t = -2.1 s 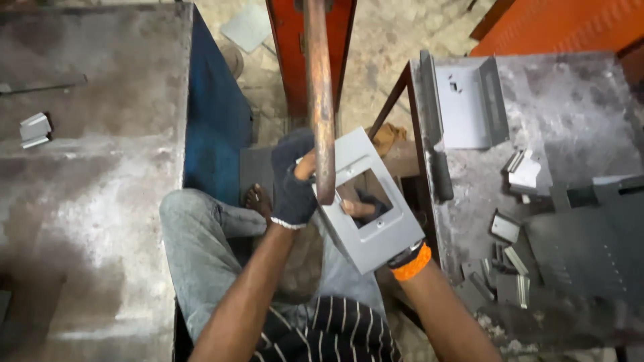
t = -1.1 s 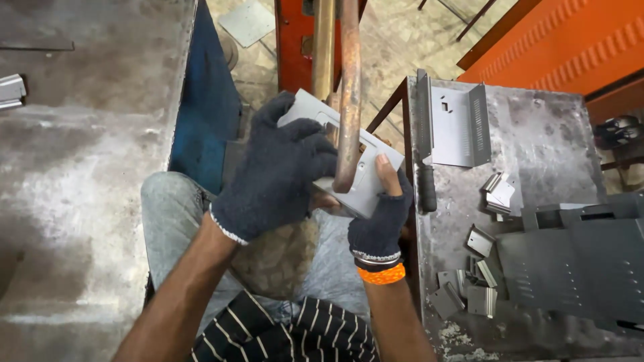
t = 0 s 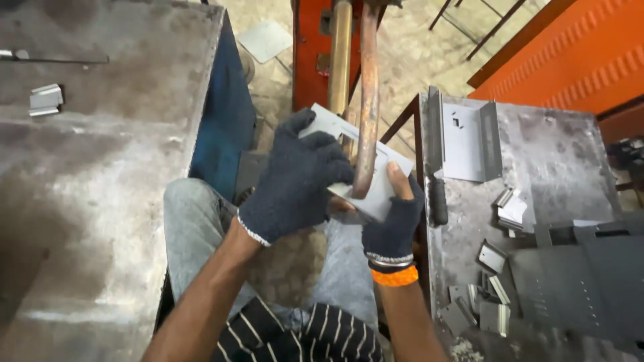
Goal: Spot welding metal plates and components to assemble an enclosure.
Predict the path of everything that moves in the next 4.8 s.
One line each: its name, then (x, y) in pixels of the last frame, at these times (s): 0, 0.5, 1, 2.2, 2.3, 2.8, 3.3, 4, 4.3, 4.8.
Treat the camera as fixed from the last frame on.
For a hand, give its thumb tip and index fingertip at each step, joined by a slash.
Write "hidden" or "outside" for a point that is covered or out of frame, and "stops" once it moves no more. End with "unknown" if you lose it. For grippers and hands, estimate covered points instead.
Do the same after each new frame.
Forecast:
grey metal enclosure with window cutout: (357, 166) (364, 167) (362, 174) (119, 331) (66, 330) (70, 288) (90, 267) stops
left hand: (350, 208)/(348, 184) (349, 202)/(341, 142) (343, 213)/(314, 122) outside outside (94, 333)/(84, 335) (233, 252)/(234, 240) outside (643, 268)/outside outside
right hand: (400, 166)/(382, 154) (403, 167)/(375, 158) (405, 178)/(384, 163) (105, 320)/(105, 312) (25, 318)/(42, 310) (121, 277)/(118, 262) (270, 243)/(270, 240) outside outside outside

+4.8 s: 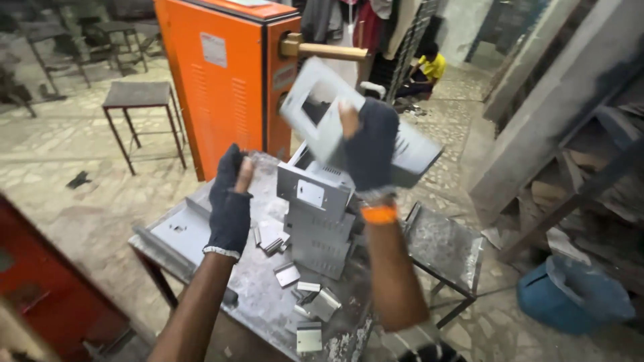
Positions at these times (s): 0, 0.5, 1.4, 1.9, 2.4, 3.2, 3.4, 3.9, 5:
grey metal enclosure with window cutout: (352, 126) outside outside outside (79, 361) outside outside outside outside
small metal bracket: (287, 275) (287, 275) (287, 275) (287, 275) (241, 301) outside outside hidden hidden
left hand: (255, 169)/(238, 152) outside outside outside/(23, 355) outside outside outside outside outside
right hand: (342, 105)/(358, 127) (202, 311)/(216, 322) (91, 323)/(67, 333) (237, 282)/(242, 274) (273, 266)/(275, 256) (144, 340)/(127, 343) outside outside (111, 361)/outside

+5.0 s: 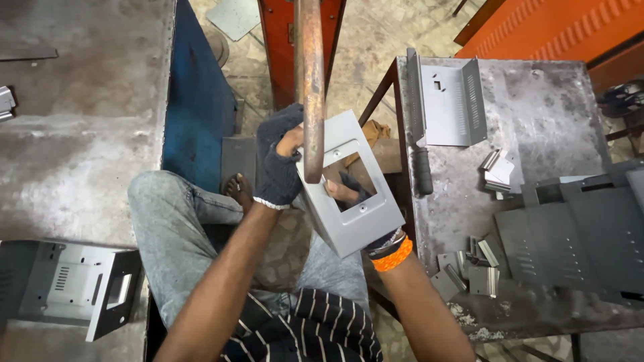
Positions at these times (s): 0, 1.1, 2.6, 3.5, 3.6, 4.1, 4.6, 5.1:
grey metal enclosure with window cutout: (348, 184) (325, 155) (321, 146) (359, 195) (345, 228) (102, 265) (68, 265) (75, 271)
left hand: (318, 138)/(309, 139) (250, 136)/(258, 136) (312, 184)/(266, 99) (335, 217)/(294, 144) (303, 230)/(284, 172) outside/(1, 318) outside outside
right hand: (339, 175)/(334, 172) (381, 162)/(365, 153) (374, 144)/(353, 140) (424, 185)/(405, 180) (421, 211)/(402, 204) (87, 349)/(116, 327) (101, 352)/(82, 325) (86, 308)/(72, 290)

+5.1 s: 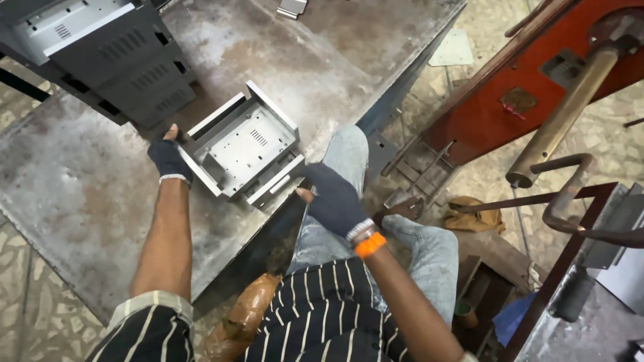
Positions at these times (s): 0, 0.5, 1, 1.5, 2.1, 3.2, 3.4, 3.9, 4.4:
grey metal enclosure with window cutout: (241, 143) (240, 132) hidden hidden (277, 155) stops
grey metal enclosure with window cutout: outside outside outside outside outside (539, 238) (529, 235) (518, 229) (536, 239)
bunch of small metal brackets: outside outside outside outside outside outside outside outside (615, 357)
left hand: (174, 126)/(176, 132) (211, 145)/(194, 142) (395, 233)/(395, 224) outside (566, 361)/(560, 348) (580, 185)/(571, 186) (567, 181)/(558, 179) (548, 175)/(539, 175) (556, 187)/(548, 187)
right hand: (301, 191)/(301, 171) (283, 190)/(272, 164) (634, 353)/outside outside outside outside outside outside (599, 344)/outside

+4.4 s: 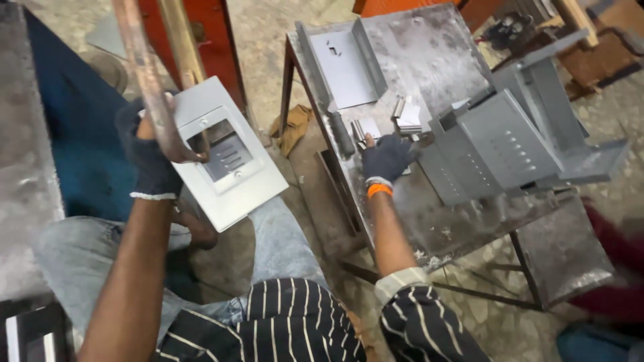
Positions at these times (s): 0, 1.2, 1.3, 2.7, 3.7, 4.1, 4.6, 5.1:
grey metal enclosure with window cutout: (221, 153) (239, 171) (242, 171) (246, 172) (263, 169) (261, 169) stops
bunch of small metal brackets: (370, 139) (366, 162) stops
left hand: (167, 114)/(170, 117) (189, 122)/(197, 128) (194, 123)/(195, 130) (185, 131)/(183, 137) (186, 121)/(188, 135) (183, 123)/(183, 140) (177, 123)/(183, 132) (183, 135)/(191, 133)
right hand: (366, 137)/(385, 136) (227, 177)/(207, 175) (228, 178)/(208, 179) (216, 184)/(212, 182) (273, 181)/(269, 179) (275, 180)/(271, 178) (279, 180)/(275, 177) (254, 176)/(251, 171)

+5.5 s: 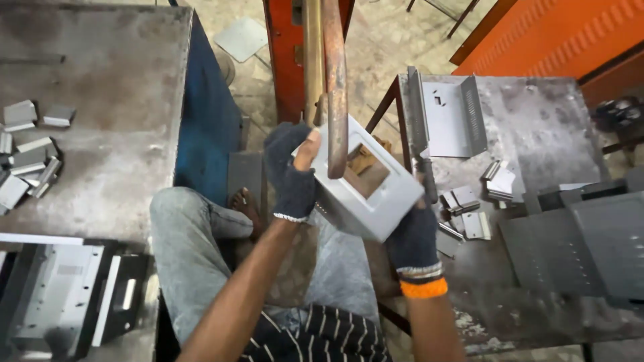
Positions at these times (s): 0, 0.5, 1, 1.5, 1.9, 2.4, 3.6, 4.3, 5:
grey metal enclosure with window cutout: (360, 177) (329, 162) (323, 155) (328, 153) (339, 163) (350, 176) outside hidden hidden
grey metal enclosure with window cutout: (612, 241) (612, 241) (612, 241) (612, 241) (612, 241) (612, 241) (612, 241) (612, 241) outside
left hand: (313, 139)/(311, 143) (329, 208)/(313, 159) (323, 202)/(317, 180) (334, 204)/(326, 161) (335, 207)/(281, 118) (341, 205)/(289, 124) outside (346, 304)/(352, 291) (473, 333)/(467, 320)
right hand: (377, 200)/(378, 182) (370, 161)/(353, 149) (364, 155)/(346, 149) (375, 155)/(350, 151) (386, 161)/(365, 149) (397, 171)/(380, 158) (71, 292)/(54, 284) (390, 228)/(395, 218) outside

